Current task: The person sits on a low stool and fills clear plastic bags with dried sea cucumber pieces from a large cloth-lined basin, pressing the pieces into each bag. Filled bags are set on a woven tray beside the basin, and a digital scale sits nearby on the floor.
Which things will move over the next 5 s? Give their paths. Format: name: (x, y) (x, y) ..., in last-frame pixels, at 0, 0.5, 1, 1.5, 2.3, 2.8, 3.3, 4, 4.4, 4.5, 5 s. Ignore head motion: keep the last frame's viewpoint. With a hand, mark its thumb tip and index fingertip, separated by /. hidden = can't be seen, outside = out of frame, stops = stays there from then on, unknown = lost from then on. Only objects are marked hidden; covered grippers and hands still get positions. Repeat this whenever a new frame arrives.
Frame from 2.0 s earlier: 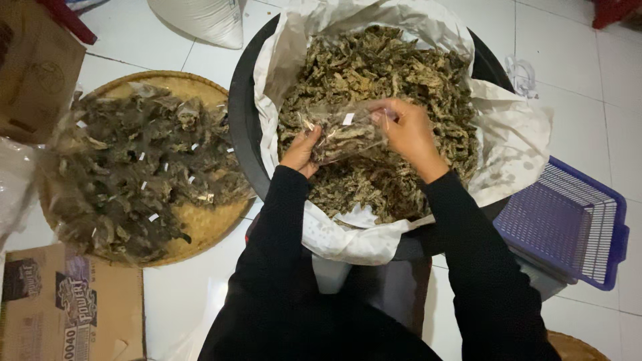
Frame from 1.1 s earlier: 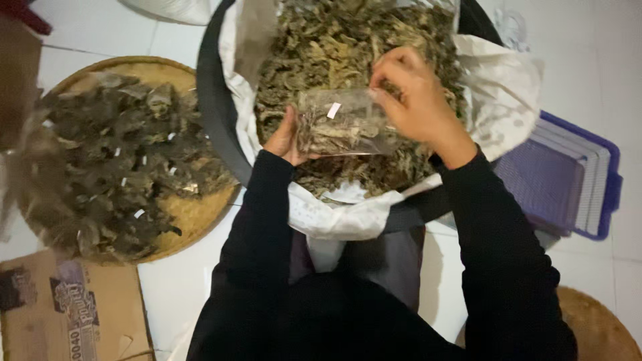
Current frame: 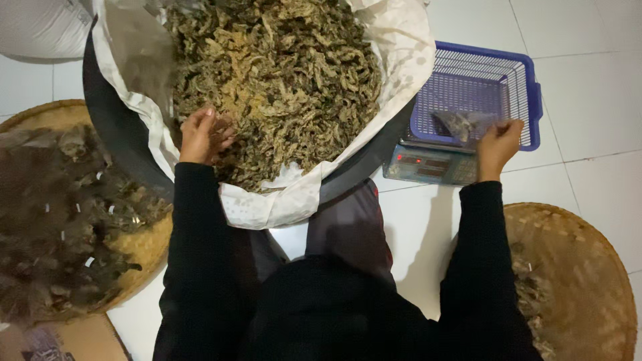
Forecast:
dried sea cucumber piece: hidden hidden hidden hidden hidden (314, 116) (386, 135) (483, 138) (475, 135) hidden hidden
left hand: (210, 110)/(212, 110) (201, 112)/(202, 112) (179, 113)/(179, 114) (177, 123)/(182, 118) (185, 124)/(191, 121) (184, 123)/(191, 121) (176, 120)/(183, 118) (168, 122)/(176, 117) stops
right hand: (494, 120)/(504, 121) (449, 86)/(465, 71) (234, 156)/(227, 144) (250, 142)/(241, 136) (303, 134)/(288, 132) (318, 117)/(316, 108) (403, 137)/(412, 127) (486, 134)/(496, 133) (490, 130)/(495, 127) (505, 133)/(508, 129) (536, 173)/(537, 172)

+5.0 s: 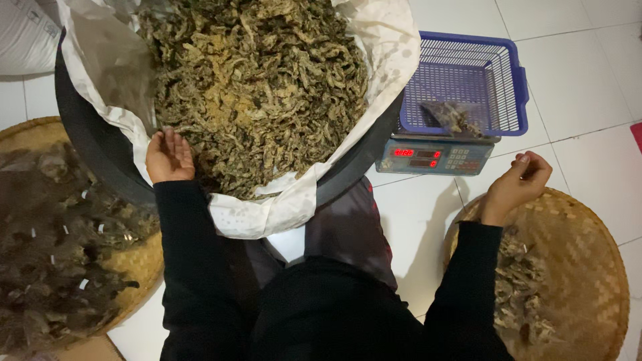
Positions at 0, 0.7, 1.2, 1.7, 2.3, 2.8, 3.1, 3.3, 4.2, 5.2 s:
clear plastic bag of dried pieces: (452, 117) (452, 117) (452, 117) (452, 117) (452, 117) (452, 117) (452, 117) (452, 117) (451, 115) (505, 240)
thin dried sea cucumber piece: hidden hidden hidden hidden (467, 126) (492, 126) (477, 131) (395, 120) hidden hidden
left hand: (152, 133)/(160, 128) (152, 134)/(160, 130) (152, 135)/(159, 131) (152, 134)/(159, 129) (153, 134)/(159, 129) (154, 135)/(160, 129) (154, 134)/(161, 129) (152, 134)/(159, 129) (149, 132)/(156, 126) (146, 302)/(141, 303)
right hand: (526, 156)/(527, 155) (483, 138)/(488, 128) (482, 129)/(487, 126) (482, 126)/(481, 116) (471, 124)/(473, 116) (503, 133)/(509, 134) (491, 129)/(496, 126) (410, 129)/(416, 119) (479, 111)/(488, 111) (577, 230)/(580, 226)

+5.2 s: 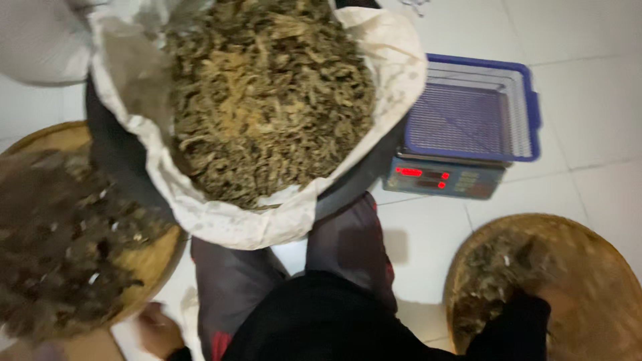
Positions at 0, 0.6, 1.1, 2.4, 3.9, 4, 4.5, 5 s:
clear plastic bag with white label: hidden (189, 311) (119, 295) (259, 143) (284, 146) (283, 132) (248, 137) (255, 140)
left hand: (149, 301)/(145, 302) (197, 308)/(175, 316) (124, 296)/(123, 296) (250, 130)/(238, 136) (263, 148)/(262, 141) (271, 150)/(269, 140) (295, 173)/(292, 168) (207, 144)/(225, 140)
right hand: (595, 265)/(599, 261) (557, 194)/(571, 187) (372, 103)/(375, 95) (259, 117)/(255, 109) (287, 172)/(276, 162) (292, 162)/(282, 149) (276, 175)/(261, 151) (264, 168)/(256, 152)

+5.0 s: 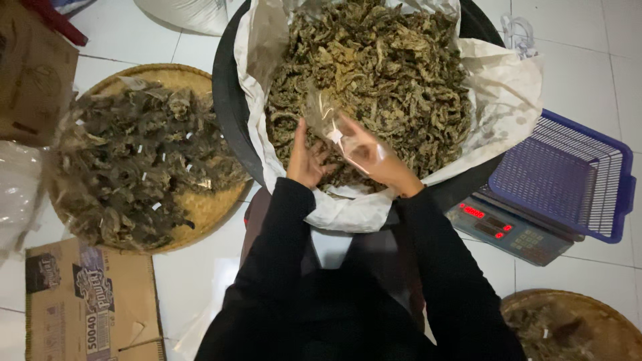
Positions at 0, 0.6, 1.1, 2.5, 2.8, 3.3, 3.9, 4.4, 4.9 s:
clear plastic bag with white label: (341, 132) (317, 129) (314, 129) (317, 125) (318, 126) (318, 127) (312, 126) (316, 122) (318, 129)
dried sea cucumber piece: hidden hidden hidden (360, 165) (391, 147) (346, 124) hidden hidden hidden
dried sea cucumber piece: hidden hidden hidden hidden hidden hidden (357, 151) (382, 100) (331, 129)
left hand: (299, 122)/(306, 123) (283, 109)/(304, 113) (273, 112)/(309, 112) (270, 111)/(303, 119) (270, 111)/(304, 112) (271, 113)/(292, 111) (266, 115)/(285, 119) (271, 113)/(291, 113) (289, 110)/(317, 108)
right hand: (343, 159)/(341, 143) (370, 136)/(362, 122) (364, 165)/(367, 154) (366, 171)/(367, 164) (392, 154)/(396, 147) (355, 127)/(359, 116) (361, 158)/(356, 145) (391, 122)/(397, 101) (349, 146)/(336, 123)

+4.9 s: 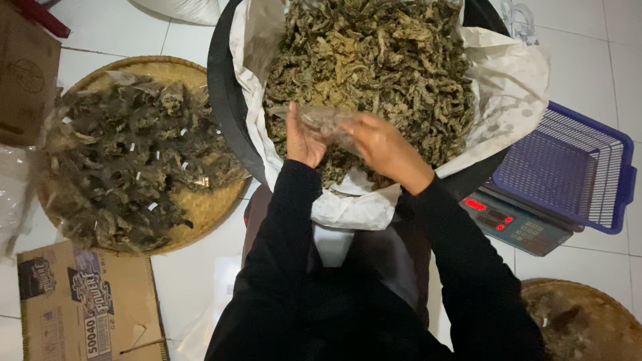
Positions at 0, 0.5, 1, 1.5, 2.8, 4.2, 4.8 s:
clear plastic bag with white label: (319, 123) (353, 112) (375, 130) (362, 133) (324, 97) (332, 96) (338, 97)
long pale dried sea cucumber piece: hidden hidden hidden hidden hidden (386, 131) (430, 87)
left hand: (287, 104)/(316, 101) (315, 111)/(315, 90) (330, 118)/(342, 113) (318, 109)/(341, 110) (273, 99)/(294, 89) (281, 99)/(300, 89) (288, 99)/(305, 92)
right hand: (352, 141)/(339, 118) (409, 137)/(391, 115) (415, 144)/(384, 115) (384, 148)/(352, 125) (407, 126)/(429, 95) (389, 151)/(379, 131) (438, 96)/(447, 81)

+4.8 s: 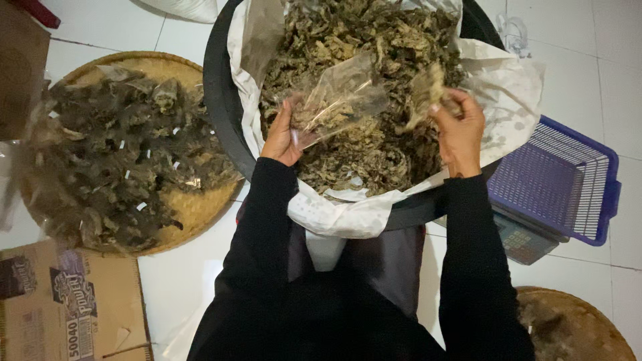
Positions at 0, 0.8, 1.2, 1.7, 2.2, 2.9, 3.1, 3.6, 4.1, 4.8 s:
clear plastic bag with white label: (335, 101) (331, 100) (334, 108) (331, 106) (342, 108) (326, 86) (320, 85) (318, 78) stops
long pale dried sea cucumber piece: (426, 96) (392, 78) (367, 95) hidden hidden hidden hidden hidden hidden hidden
left hand: (284, 102)/(302, 95) (283, 102)/(298, 92) (287, 104)/(301, 93) (313, 116)/(310, 100) (295, 104)/(321, 100) (289, 107)/(303, 101) (284, 110)/(297, 105) (282, 105)/(293, 99) stops
right hand: (434, 105)/(443, 91) (386, 102)/(395, 87) (390, 113)/(387, 98) (365, 93)/(375, 76) (374, 94)/(363, 77) (398, 71)/(392, 61) (355, 144)/(349, 126) (366, 152)/(365, 146) (380, 145)/(375, 135) (359, 160)/(357, 141)

